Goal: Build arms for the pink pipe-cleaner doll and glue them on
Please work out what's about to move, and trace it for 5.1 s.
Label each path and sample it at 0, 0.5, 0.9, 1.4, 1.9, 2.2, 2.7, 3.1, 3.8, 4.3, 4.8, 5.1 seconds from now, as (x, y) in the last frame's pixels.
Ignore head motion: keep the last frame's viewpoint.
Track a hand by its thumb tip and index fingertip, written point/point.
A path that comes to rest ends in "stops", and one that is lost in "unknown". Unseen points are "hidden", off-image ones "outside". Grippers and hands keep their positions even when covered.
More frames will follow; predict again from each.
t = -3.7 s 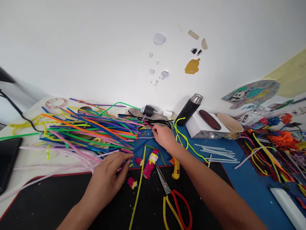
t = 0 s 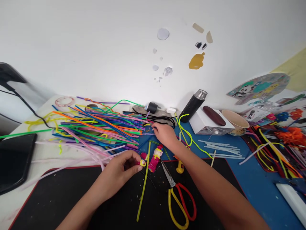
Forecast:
small pink and yellow pipe-cleaner doll arm: (142, 164) (138, 156) (140, 160) (138, 161) (141, 165) (141, 167) (141, 169) (142, 170) (144, 171) (149, 180) (150, 194) (153, 199)
yellow hot glue gun: (180, 165) (180, 165) (180, 165) (180, 165) (184, 162) (180, 157) (184, 156) (193, 161) (194, 159) (169, 157) (160, 165) (162, 162)
tiny yellow pipe-cleaner snippet: hidden (152, 139) (150, 194) stops
left hand: (142, 165)/(140, 165) (139, 159)/(135, 158) (142, 162)/(136, 158) (141, 163)/(135, 158) (144, 166)/(138, 161) (144, 169)/(138, 163) (144, 172)/(138, 164) (144, 172)/(140, 164) (146, 173)/(141, 165) (150, 183)/(147, 174) (150, 196)/(148, 185) (154, 200)/(151, 191)
right hand: (155, 129)/(152, 127) (152, 139)/(152, 141) (152, 193)/(151, 195) (153, 193)/(150, 196) (183, 169)/(186, 172) (177, 162)/(184, 163) (182, 161)/(187, 163) (188, 167)/(194, 168) (189, 165)/(198, 165) (166, 166)/(174, 164) (157, 174)/(164, 165) (162, 167)/(165, 164)

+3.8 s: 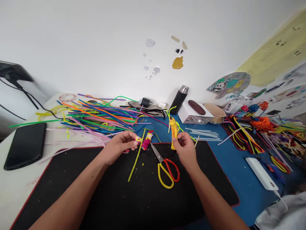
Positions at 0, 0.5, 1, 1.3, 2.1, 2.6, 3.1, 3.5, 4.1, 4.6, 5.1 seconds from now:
small pink and yellow pipe-cleaner doll arm: (138, 139) (141, 143) (141, 149) (143, 151) (138, 142) (132, 133) (134, 134) stops
yellow hot glue gun: (174, 130) (155, 129) (149, 133) (150, 132) (161, 133) (158, 141) (156, 141) stops
left hand: (139, 142)/(136, 140) (142, 147)/(140, 144) (142, 153)/(140, 149) (145, 155)/(143, 152) (140, 144)/(138, 142) (134, 134)/(131, 133) (133, 136)/(132, 134) stops
right hand: (172, 137)/(179, 138) (155, 139)/(161, 138) (148, 143)/(154, 140) (151, 138)/(155, 140) (157, 138)/(153, 138) (153, 147)/(151, 149) (151, 145)/(157, 162) stops

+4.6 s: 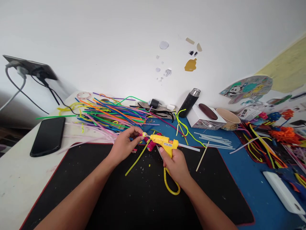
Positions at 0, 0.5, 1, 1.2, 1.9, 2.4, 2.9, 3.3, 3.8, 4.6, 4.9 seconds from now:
yellow hot glue gun: (165, 143) (165, 143) (165, 143) (165, 143) (166, 143) (166, 143) (184, 138) (183, 142) (178, 140) (175, 140) (175, 140)
right hand: (160, 147)/(165, 165) (160, 148)/(165, 164) (160, 148)/(165, 164) (160, 148)/(165, 164) (160, 147)/(166, 163) (161, 148)/(166, 163) (180, 139)/(174, 143) (184, 138)/(176, 145) (180, 136)/(174, 147) (152, 165)/(150, 165) (152, 164)/(150, 165)

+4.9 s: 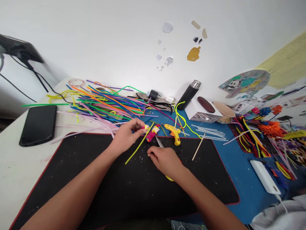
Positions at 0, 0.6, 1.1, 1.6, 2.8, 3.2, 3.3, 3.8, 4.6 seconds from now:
small pink and yellow pipe-cleaner doll arm: (146, 128) (146, 128) (150, 134) (151, 136) (152, 137) (151, 136) stops
tiny yellow pipe-cleaner snippet: (148, 155) (148, 157) (156, 139) (154, 137) (154, 137) hidden hidden hidden hidden
left hand: (146, 130)/(144, 128) (147, 129)/(144, 129) (151, 134)/(148, 133) (152, 136)/(149, 136) (152, 138)/(150, 137) (152, 137)/(150, 136) stops
right hand: (151, 154)/(148, 154) (152, 157)/(149, 157) (158, 139)/(158, 141) (157, 138)/(157, 140) (156, 138)/(157, 140) (158, 136)/(157, 138) (158, 136)/(156, 138) (158, 138)/(154, 136) (157, 139)/(152, 136)

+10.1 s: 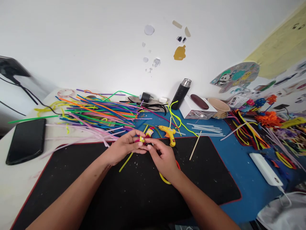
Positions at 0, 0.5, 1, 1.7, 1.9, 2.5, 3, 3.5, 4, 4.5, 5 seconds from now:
right hand: (149, 147)/(144, 141) (147, 148)/(142, 142) (147, 147)/(143, 143) (150, 144)/(145, 143) (149, 145)/(144, 144) (148, 147)/(144, 143) (148, 147)/(143, 142) (147, 148)/(142, 144) (146, 149)/(141, 144) (146, 149)/(141, 144) (150, 139)/(146, 136)

